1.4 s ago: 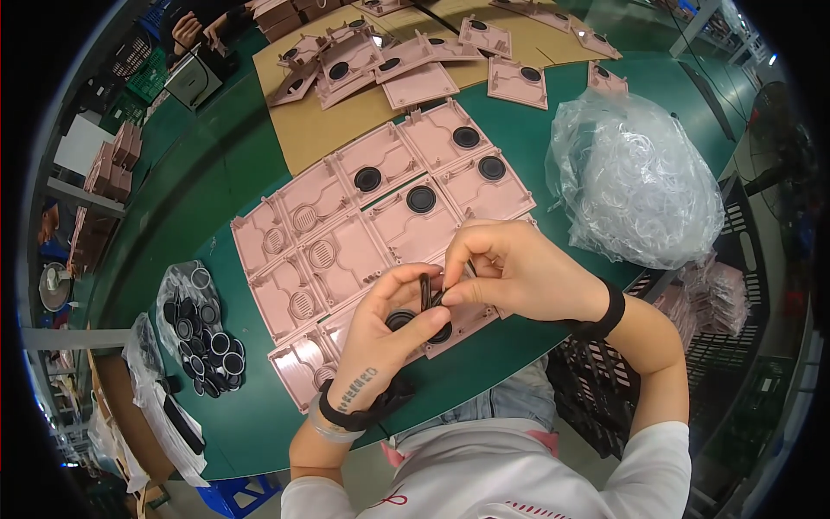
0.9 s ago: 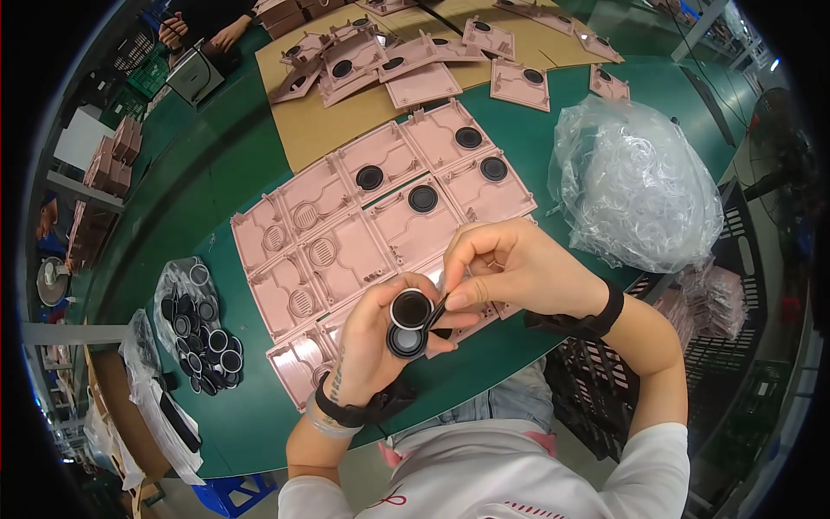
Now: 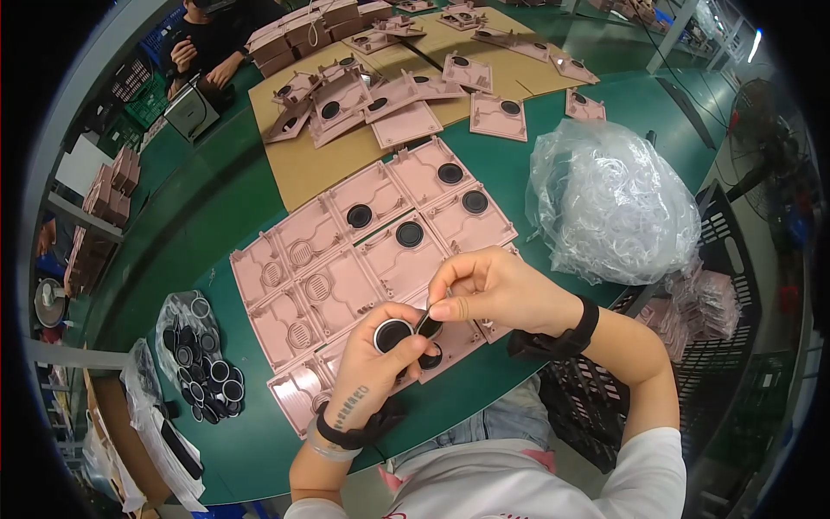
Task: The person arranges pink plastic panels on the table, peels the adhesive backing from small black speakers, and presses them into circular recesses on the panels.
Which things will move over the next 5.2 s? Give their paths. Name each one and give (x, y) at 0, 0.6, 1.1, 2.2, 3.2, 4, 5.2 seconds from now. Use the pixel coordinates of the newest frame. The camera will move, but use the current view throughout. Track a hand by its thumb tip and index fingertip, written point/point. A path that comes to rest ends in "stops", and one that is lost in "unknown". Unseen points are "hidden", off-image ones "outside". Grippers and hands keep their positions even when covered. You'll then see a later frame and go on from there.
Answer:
small black round speaker: (424, 320) (430, 324) (430, 311) (431, 298) (417, 292) (420, 290) (408, 302)
left hand: (422, 334)/(421, 323) (412, 327)/(423, 327) (410, 313)/(422, 304) (414, 304)/(421, 297) (409, 312)/(408, 311) unknown
right hand: (434, 314)/(431, 307) (430, 303)/(422, 307) (429, 292)/(423, 290) (451, 296)/(450, 285) (439, 295)/(433, 272) (434, 311)/(431, 299) (433, 315)/(431, 299)

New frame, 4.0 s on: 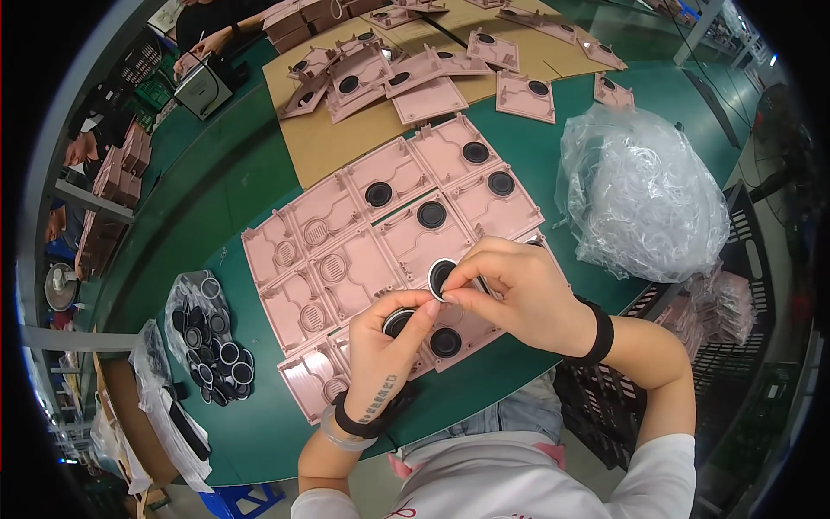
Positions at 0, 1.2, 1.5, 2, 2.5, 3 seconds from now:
small black round speaker: (444, 278) (429, 289) (430, 285) (441, 296) (440, 270) (415, 345)
handful of black round speakers: hidden (403, 324) (406, 327) (406, 322) (373, 339) hidden
right hand: (457, 300)/(455, 288) (456, 304)/(455, 287) (450, 307)/(451, 292) (467, 258)/(456, 241) (466, 276)/(466, 252) (424, 336)/(421, 324)

